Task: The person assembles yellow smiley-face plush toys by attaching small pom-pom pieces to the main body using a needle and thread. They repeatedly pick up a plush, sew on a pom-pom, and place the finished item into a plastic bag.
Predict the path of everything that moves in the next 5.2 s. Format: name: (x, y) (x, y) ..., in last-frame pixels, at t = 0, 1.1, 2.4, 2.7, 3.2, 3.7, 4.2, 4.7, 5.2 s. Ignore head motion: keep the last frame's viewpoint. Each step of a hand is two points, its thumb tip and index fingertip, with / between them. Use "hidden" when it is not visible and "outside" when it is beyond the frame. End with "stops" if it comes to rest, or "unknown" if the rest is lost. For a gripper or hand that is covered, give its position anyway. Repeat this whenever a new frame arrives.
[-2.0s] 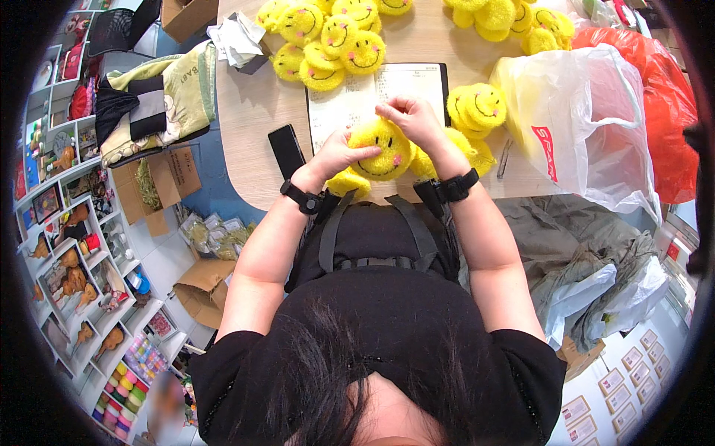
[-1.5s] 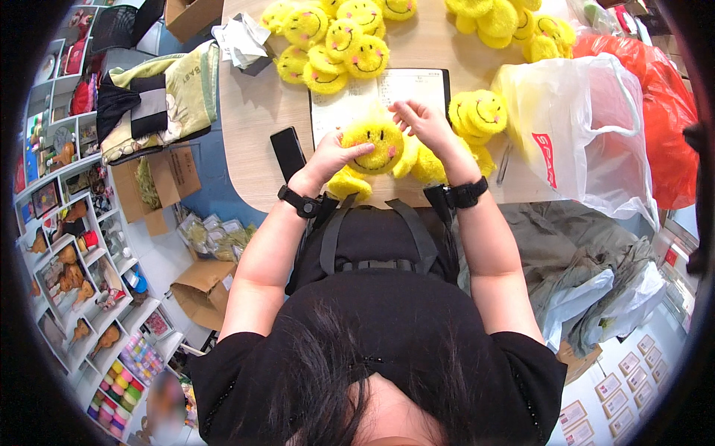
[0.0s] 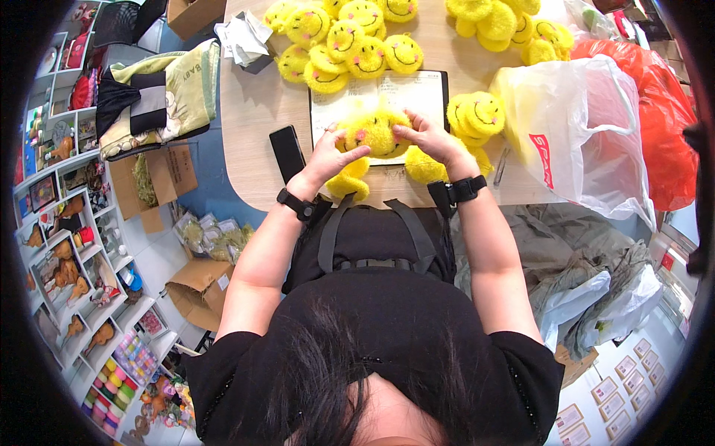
yellow smiley plush: (374, 133) (376, 144) (431, 105) stops
yellow smiley plush: hidden hidden (351, 160) (359, 139) (364, 141) (363, 146) (369, 158) (381, 135) (387, 122)
left hand: (364, 145)/(360, 130) (368, 140)/(369, 132) (335, 160)/(335, 149) (342, 131)/(351, 122) (344, 123)/(365, 121) (360, 148)/(360, 129) (368, 162)/(369, 140) (335, 175)/(327, 163) (338, 174)/(337, 166)
right hand: (392, 129)/(387, 118) (384, 138)/(385, 121) (426, 115)/(430, 94) (390, 133)/(390, 124) (370, 137)/(370, 125) (372, 151)/(373, 131) (381, 128)/(380, 125) (394, 107)/(391, 110) (374, 131)/(377, 123)

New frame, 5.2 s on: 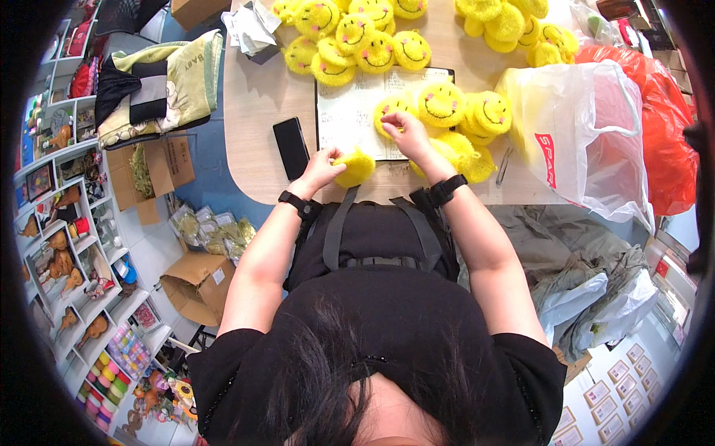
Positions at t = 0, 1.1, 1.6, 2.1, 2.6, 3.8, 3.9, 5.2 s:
yellow smiley plush: (354, 167) (364, 181) (414, 217) (499, 233) (523, 234) (531, 175) (530, 175) (523, 178)
left hand: (342, 167)/(340, 160) (369, 128)/(396, 159) (398, 178)/(409, 197) (390, 154)/(392, 151) (469, 175)/(462, 177) (495, 174)/(491, 175) (494, 174)/(490, 175) (487, 162)/(482, 169)
right hand: (381, 126)/(383, 118) (470, 189)/(479, 173) (419, 203)/(423, 201) (502, 235)/(499, 238) (504, 241)/(499, 243) (497, 178)/(495, 173) (497, 178)/(495, 172) (500, 171)/(502, 167)

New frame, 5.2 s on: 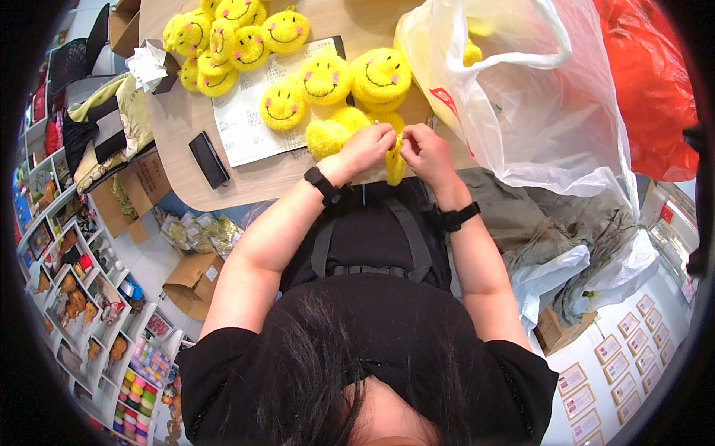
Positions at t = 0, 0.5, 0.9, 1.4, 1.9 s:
yellow smiley plush: (394, 158) (385, 78) (382, 85) (368, 154) (380, 80)
left hand: (391, 133)/(389, 140) (397, 73)/(389, 51) (393, 78)/(386, 67) (377, 123)/(381, 127) (387, 58)/(382, 52)
right hand: (405, 141)/(406, 136) (429, 140)/(430, 134) (428, 137)/(427, 135) (413, 134)/(413, 132) (411, 150)/(413, 147)

